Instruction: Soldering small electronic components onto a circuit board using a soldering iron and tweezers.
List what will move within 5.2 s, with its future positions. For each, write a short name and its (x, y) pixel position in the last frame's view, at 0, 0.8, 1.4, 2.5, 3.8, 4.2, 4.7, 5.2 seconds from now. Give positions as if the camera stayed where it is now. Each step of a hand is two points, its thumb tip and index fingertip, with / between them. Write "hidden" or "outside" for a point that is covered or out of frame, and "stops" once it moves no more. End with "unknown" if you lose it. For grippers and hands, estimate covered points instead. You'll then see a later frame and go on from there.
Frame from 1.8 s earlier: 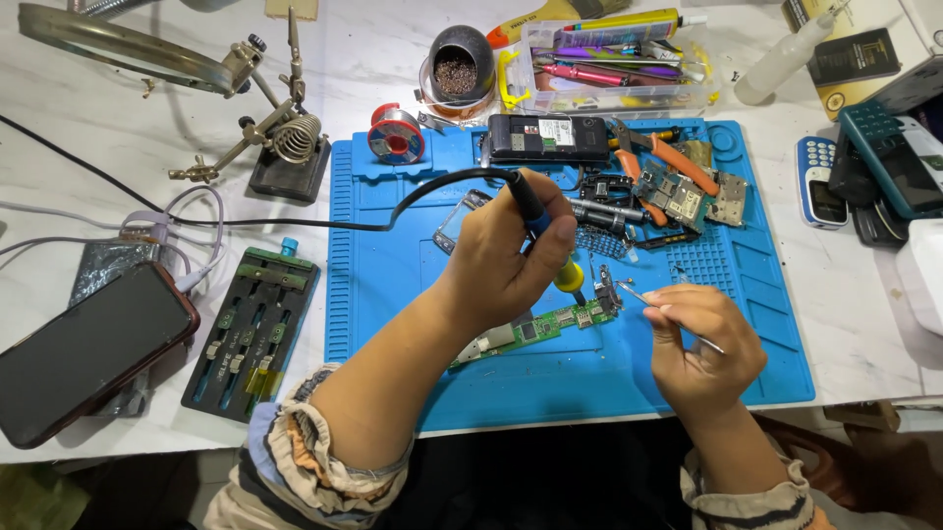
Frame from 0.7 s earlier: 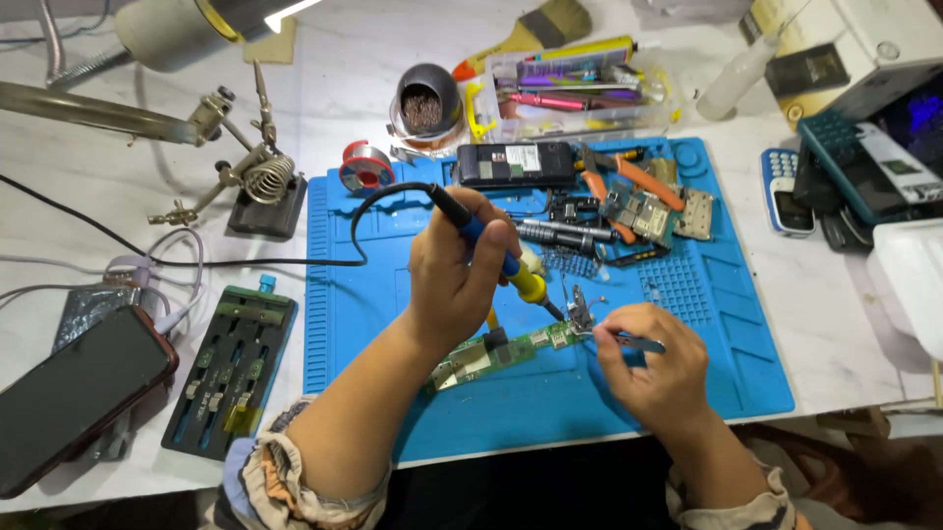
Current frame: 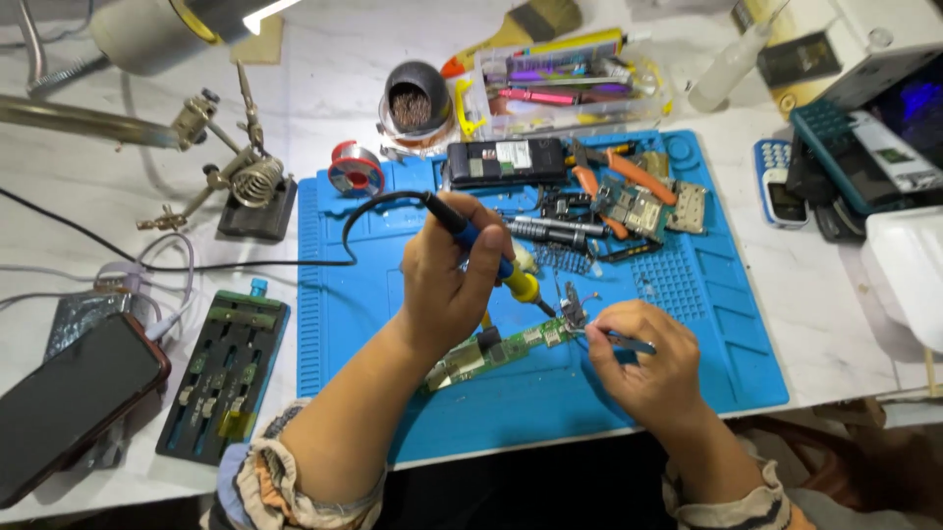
left hand: (493, 228)/(493, 229) (498, 235)/(499, 236) (502, 241)/(506, 239) (506, 245)/(505, 242) (499, 248)/(497, 240) (497, 244)/(500, 240) (495, 240)/(496, 241) (500, 246)/(503, 246)

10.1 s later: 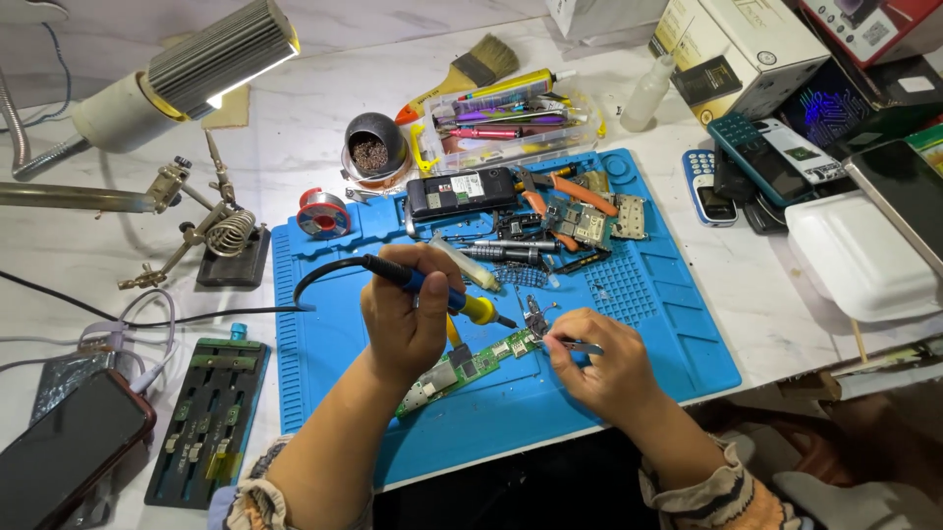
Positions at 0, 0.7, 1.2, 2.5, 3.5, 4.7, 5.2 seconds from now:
blue and yellow soldering iron: (442, 293) (432, 293) (421, 297) (420, 280) (433, 287) (440, 287) (431, 262)
metal tweezers: (567, 344) (609, 322) hidden (581, 313) (578, 322) stops
left hand: (436, 270)/(440, 275) (426, 268)/(436, 268) (407, 272)/(423, 272) (416, 258)/(426, 254) (429, 266)/(438, 264) (435, 264)/(441, 265) (414, 233)/(423, 241)
right hand: (543, 333)/(550, 340) (580, 308)/(588, 320) (666, 195)/(649, 212) (564, 303)/(575, 313) (557, 314)/(568, 323) stops

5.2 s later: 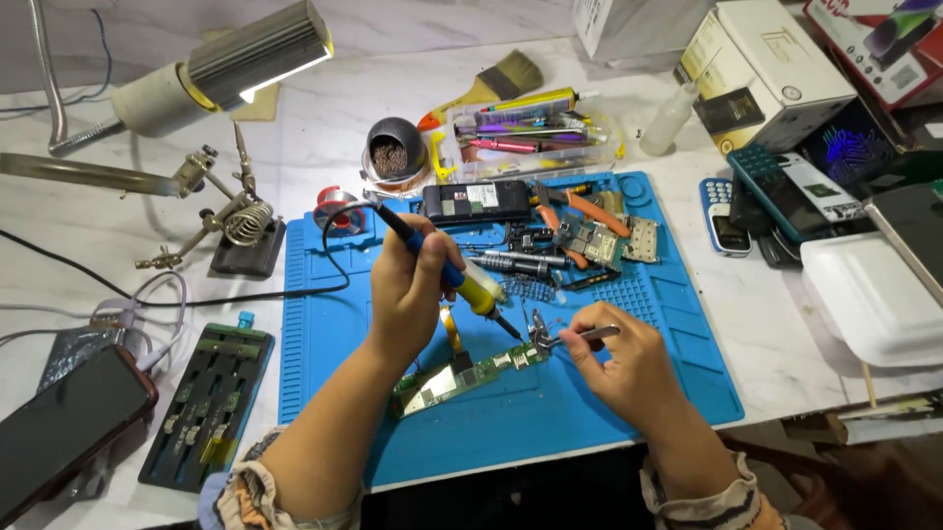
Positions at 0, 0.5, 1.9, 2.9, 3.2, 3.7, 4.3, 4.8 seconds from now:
left hand: (431, 239)/(439, 247) (411, 220)/(423, 226) (415, 220)/(424, 226) (418, 221)/(427, 227) (414, 219)/(422, 223) (412, 218)/(421, 222) stops

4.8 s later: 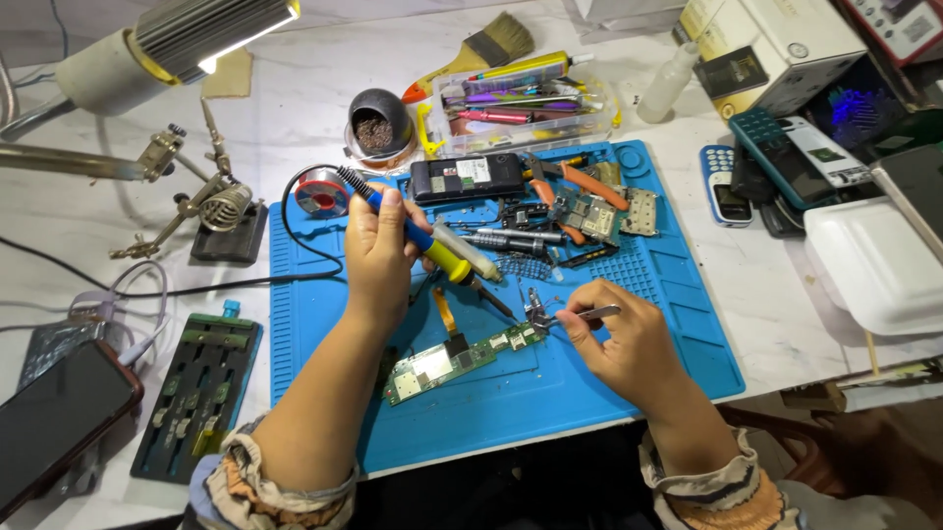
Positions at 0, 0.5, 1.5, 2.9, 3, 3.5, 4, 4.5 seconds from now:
metal tweezers: (579, 317) (584, 331) (622, 313) (576, 320) (579, 319) (573, 317) stops
left hand: (388, 194)/(398, 197) (397, 196)/(408, 203) stops
right hand: (560, 307)/(572, 321) (558, 320)/(570, 333) (607, 308)/(624, 273) (556, 314)/(567, 317) (558, 317)/(569, 321) (554, 315)/(562, 321) stops

